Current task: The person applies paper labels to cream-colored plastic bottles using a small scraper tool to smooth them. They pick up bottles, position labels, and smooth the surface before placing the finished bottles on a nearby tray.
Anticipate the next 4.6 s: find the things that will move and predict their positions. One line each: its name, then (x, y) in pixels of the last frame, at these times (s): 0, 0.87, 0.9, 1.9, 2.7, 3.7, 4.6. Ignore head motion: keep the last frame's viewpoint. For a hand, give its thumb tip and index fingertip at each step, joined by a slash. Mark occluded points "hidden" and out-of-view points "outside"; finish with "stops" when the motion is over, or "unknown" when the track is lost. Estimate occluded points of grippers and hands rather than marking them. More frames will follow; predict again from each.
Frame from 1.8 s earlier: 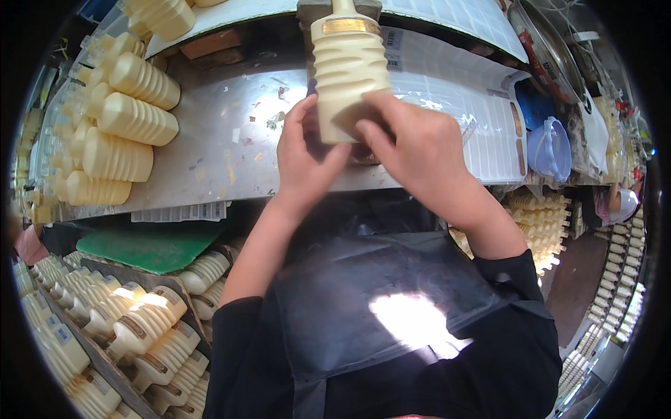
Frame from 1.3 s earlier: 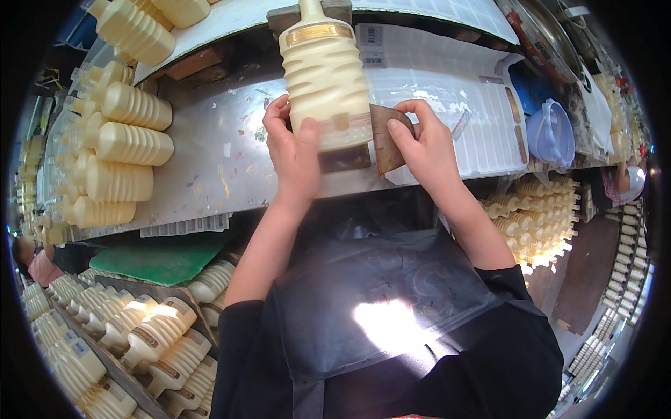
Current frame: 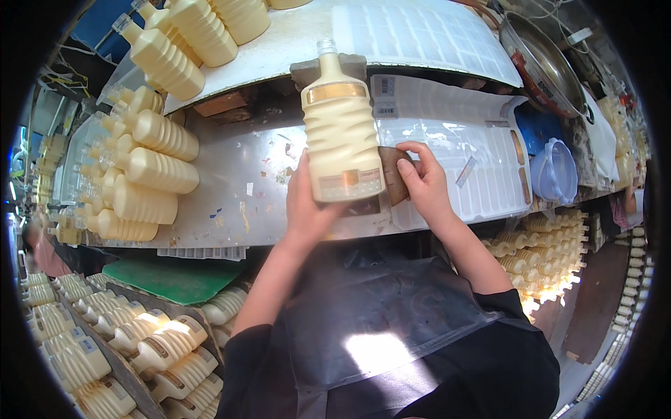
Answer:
cream plastic bottle with labels: (342, 134) (343, 131) (342, 131) (345, 130) (197, 309) (92, 373) (98, 397)
brown flat scraper: (395, 174) (407, 172) (409, 171) (395, 167) (385, 137) (364, 120) (411, 157)
left hand: (352, 198)/(311, 150) (362, 189)/(322, 152) (362, 187)/(324, 152) (298, 101)/(303, 90) (186, 373)/(142, 367) unknown
right hand: (400, 164)/(399, 148) (389, 127)/(370, 141) (390, 128)/(370, 142) (367, 135)/(360, 127) (338, 113)/(317, 125) (328, 101)/(323, 110) (371, 130)/(364, 143)

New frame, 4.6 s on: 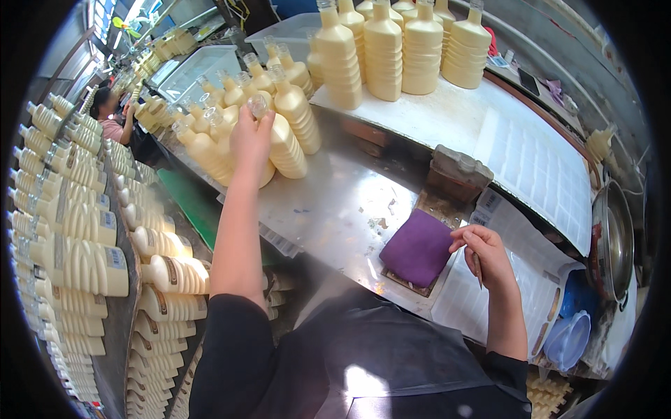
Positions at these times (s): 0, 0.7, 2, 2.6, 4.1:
cream ribbed plastic bottle: (282, 144) (441, 217) (434, 209) (438, 209) (453, 220)
brown flat scraper: (478, 269) (452, 277) (477, 349) (485, 338) (499, 376)
left hand: (275, 114)/(259, 110) (459, 172)/(450, 155) (422, 216)/(415, 178) stops
right hand: (465, 231)/(452, 237) (439, 235)/(456, 212) (499, 331)/(504, 318) (508, 319)/(512, 300) (516, 359)/(519, 355)

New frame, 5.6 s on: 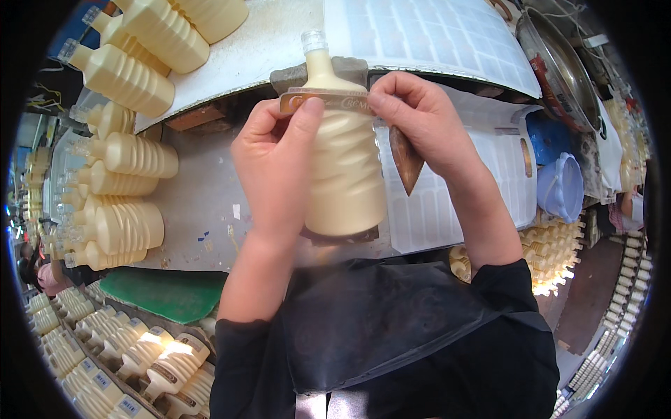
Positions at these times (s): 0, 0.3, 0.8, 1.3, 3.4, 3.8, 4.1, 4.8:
brown flat scraper: (406, 159) (389, 152) (389, 152) (385, 159) (390, 152) (385, 158) stops
left hand: (313, 101)/(310, 105) (306, 104)/(297, 114) (302, 107)/(288, 100) (317, 97)/(300, 91) unknown
right hand: (366, 96)/(369, 107) (357, 92)/(368, 105) (357, 92)/(361, 96) (349, 99)/(352, 91) (368, 84)/(352, 91) (354, 93)/(352, 92) stops

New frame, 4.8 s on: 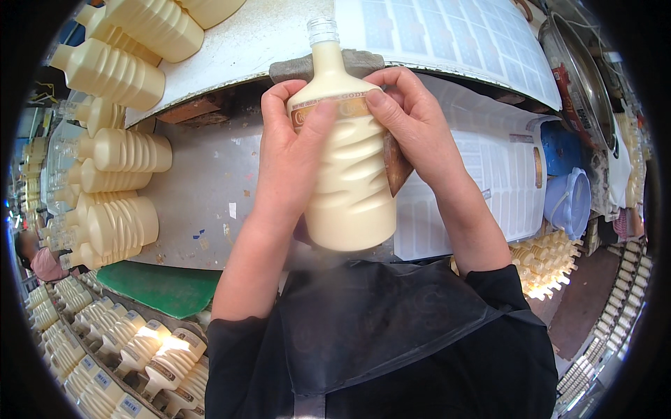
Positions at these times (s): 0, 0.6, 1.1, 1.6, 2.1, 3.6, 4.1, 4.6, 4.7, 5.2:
brown flat scraper: (396, 166) (401, 167) (395, 164) (415, 148) (408, 105) (410, 169) (405, 171) (399, 165) (408, 153) (409, 99)
left hand: (327, 99)/(303, 88) (273, 94)/(313, 88) (286, 96)/(320, 96) (268, 103)/(314, 93) (273, 113)/(307, 101) (330, 116)/(309, 96) (305, 96)/(310, 96) (297, 98)/(313, 95) (287, 96)/(312, 91) (279, 97)/(316, 89)
right hand: (366, 93)/(364, 88) (372, 89)/(366, 86) (364, 97)/(363, 90) (410, 76)/(384, 86) (421, 90)/(414, 73) (367, 101)/(376, 89) (361, 108)/(374, 91) (369, 84)/(370, 91) (392, 70)/(374, 87) (406, 104)/(411, 83)

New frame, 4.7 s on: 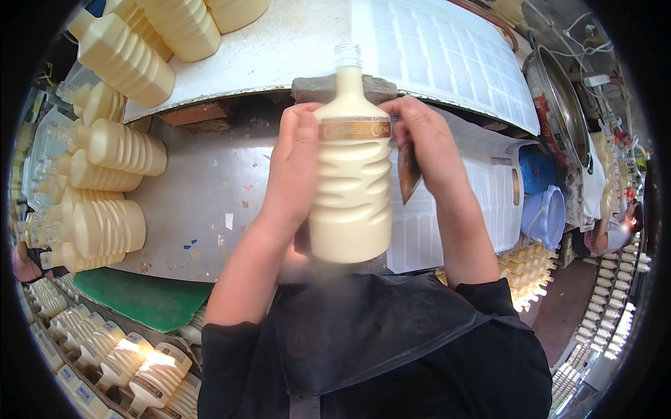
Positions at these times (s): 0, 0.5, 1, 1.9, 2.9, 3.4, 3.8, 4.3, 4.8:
brown flat scraper: (408, 172) (413, 124) (333, 160) (400, 187) (406, 181) (396, 186) (390, 189) (395, 189) (395, 127)
left hand: (306, 111)/(324, 109) (297, 110)/(328, 107) (288, 114)/(331, 107) (339, 111)/(325, 105) (333, 109)/(316, 98) (349, 115)/(318, 104) (340, 110)/(318, 102) (339, 108)/(321, 100) (313, 116)/(325, 110)
right hand: (400, 97)/(379, 111) (411, 128)/(417, 110) (353, 193)/(334, 176) (357, 116)/(361, 114) (377, 111)/(354, 110) (375, 116)/(352, 105) (368, 111)/(351, 118) (382, 110)/(357, 115) (397, 124)/(403, 102)

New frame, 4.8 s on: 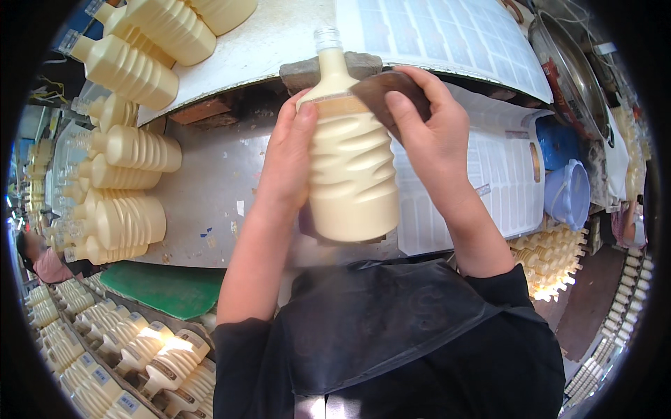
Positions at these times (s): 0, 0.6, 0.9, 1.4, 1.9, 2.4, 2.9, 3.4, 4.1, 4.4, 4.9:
brown flat scraper: (388, 101) (344, 106) (333, 112) (312, 142) (297, 115) (375, 66) (340, 64) (365, 61) (404, 140) (380, 154) (400, 187)
left hand: (305, 100)/(320, 93) (267, 103)/(322, 86) (267, 105)/(322, 89) (261, 103)/(322, 85) (253, 94)/(331, 86) (306, 98)/(322, 91) (271, 103)/(321, 87) (269, 99)/(323, 88) (293, 91)/(311, 82) (330, 84)/(311, 84) (312, 90)/(309, 84)
right hand: (389, 97)/(394, 75) (367, 130)/(356, 115) (358, 131)/(342, 109) (334, 144)/(309, 138) (322, 102)/(308, 81) (382, 58)/(383, 36) (354, 54)/(349, 28) (371, 58)/(371, 31) (391, 83)/(375, 98) (339, 90)/(350, 116) (360, 118)/(355, 97)

